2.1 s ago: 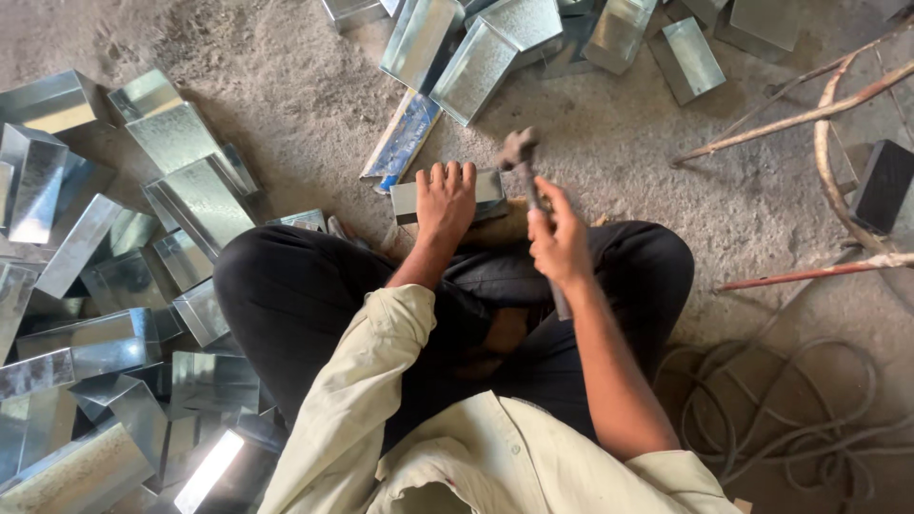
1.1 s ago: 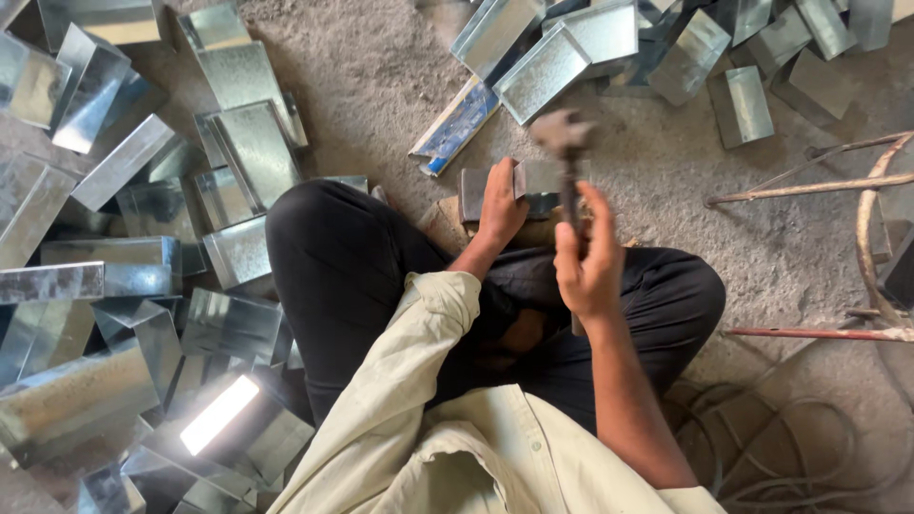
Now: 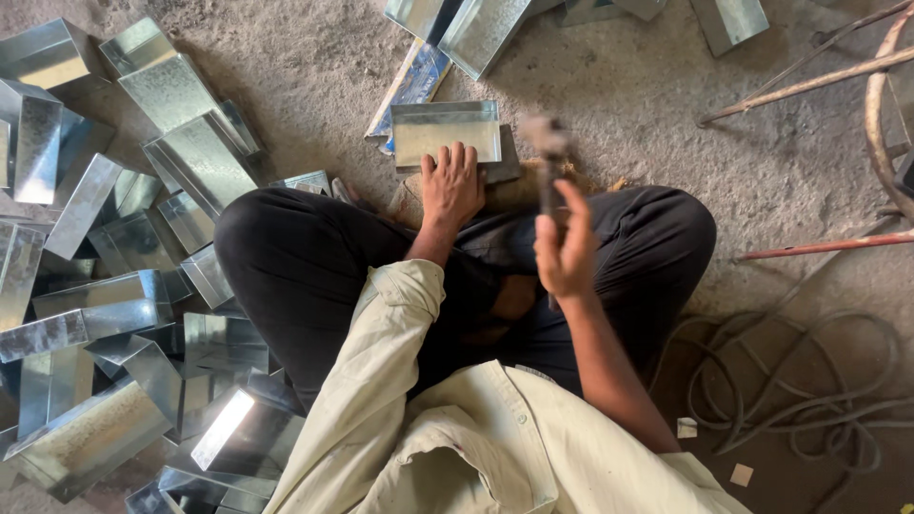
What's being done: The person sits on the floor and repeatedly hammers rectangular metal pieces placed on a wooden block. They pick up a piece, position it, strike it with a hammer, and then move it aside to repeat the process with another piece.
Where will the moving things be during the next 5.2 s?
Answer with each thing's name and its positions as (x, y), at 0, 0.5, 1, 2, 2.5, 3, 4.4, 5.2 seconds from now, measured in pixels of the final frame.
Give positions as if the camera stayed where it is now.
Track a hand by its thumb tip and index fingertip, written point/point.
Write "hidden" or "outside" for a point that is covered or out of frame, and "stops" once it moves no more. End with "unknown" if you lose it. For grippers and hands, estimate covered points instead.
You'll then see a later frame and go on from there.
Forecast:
ball-peen hammer: (548, 186) (667, 195) (562, 221) (502, 188) (551, 190) (522, 198) (505, 201) (518, 201)
folded sheet-metal tray: (446, 134) (444, 155) (442, 161) (465, 123) (417, 132) (457, 199) hidden hidden
left hand: (482, 171)/(467, 157) (477, 128)/(462, 153) (476, 125)/(460, 158) (421, 120)/(437, 140) (460, 145)/(462, 120) (411, 170)/(379, 156) (61, 315)/outside (81, 330)/outside
right hand: (543, 222)/(560, 186) (623, 255)/(676, 214) (555, 247)/(567, 210) (499, 234)/(509, 190) (541, 217)/(557, 179) (509, 204)/(524, 183) (488, 217)/(508, 192) (505, 209)/(517, 195)

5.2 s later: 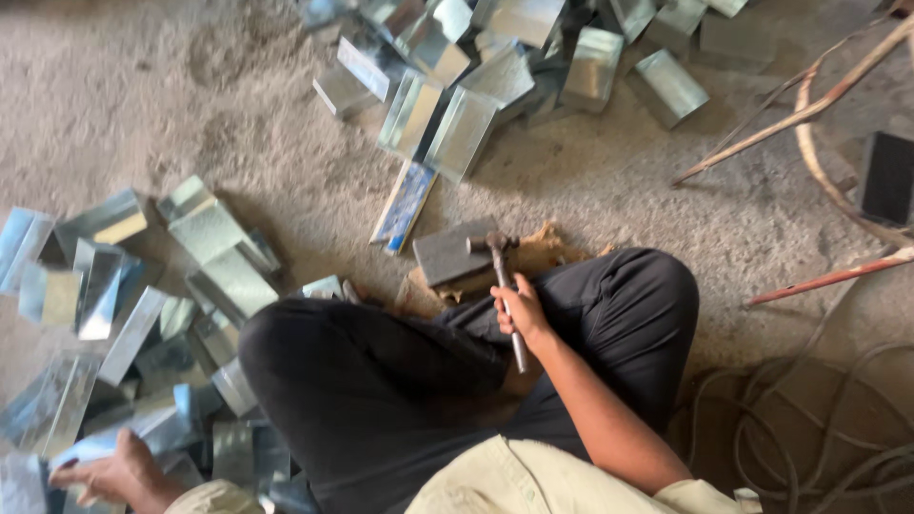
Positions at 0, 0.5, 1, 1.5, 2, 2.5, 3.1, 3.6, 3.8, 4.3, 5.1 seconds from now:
ball-peen hammer: (504, 283) (507, 284) (504, 279) (515, 272) (501, 263) (505, 243) (522, 229) (502, 219) (498, 206) (458, 231) (561, 247)
folded sheet-metal tray: (89, 454) (139, 422) (196, 313) (447, 235) (447, 256) (438, 247) (432, 237) (465, 211) (480, 211) (475, 212) (434, 226)
left hand: (127, 437)/(49, 462) (154, 442)/(96, 467) (252, 345)/(187, 332) (434, 279)/(457, 245) (446, 237)/(451, 208) (451, 229)/(458, 209) (454, 224)/(453, 218) (457, 235)/(447, 211) (465, 235)/(451, 211) (461, 236)/(446, 209) (483, 260)/(453, 239)
right hand: (493, 291)/(504, 278) (492, 292)/(502, 276) (493, 291)/(500, 280) (503, 273)/(511, 265) (492, 287)/(508, 251) (501, 272)/(514, 236) (518, 262)/(525, 223) (513, 270)/(525, 220) (494, 264)/(504, 214) (469, 259)/(466, 215) (551, 287)/(572, 252)

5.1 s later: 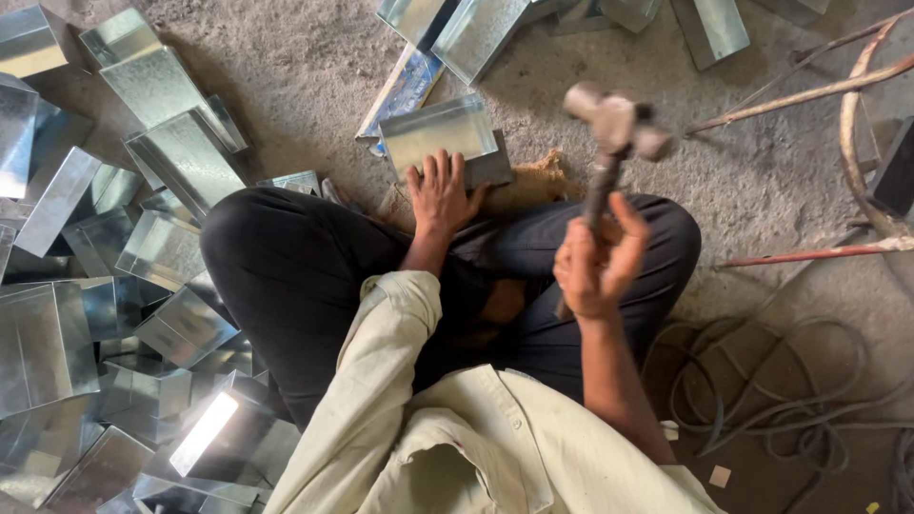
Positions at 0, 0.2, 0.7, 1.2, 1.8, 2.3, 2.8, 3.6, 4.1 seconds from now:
ball-peen hammer: (600, 188) (518, 197) (668, 203) (560, 219) (505, 215) (553, 211) (568, 210) (603, 162) (562, 174)
folded sheet-metal tray: (437, 137) (434, 140) (444, 160) (477, 147) (479, 147) (440, 146) (427, 164) (439, 160) (436, 161)
left hand: (485, 183)/(454, 155) (477, 177)/(450, 158) (465, 124)/(442, 149) (454, 126)/(446, 156) (435, 143)/(447, 168) (454, 142)/(439, 146) (451, 159)/(466, 139) (456, 158)/(457, 132) (452, 162)/(448, 136)
right hand: (578, 233)/(613, 197) (516, 211)/(529, 180) (611, 240)/(663, 203) (555, 252)/(576, 210) (516, 253)/(520, 209) (553, 244)/(564, 203) (566, 244)/(578, 204) (584, 217)/(610, 177) (558, 201)/(573, 157)

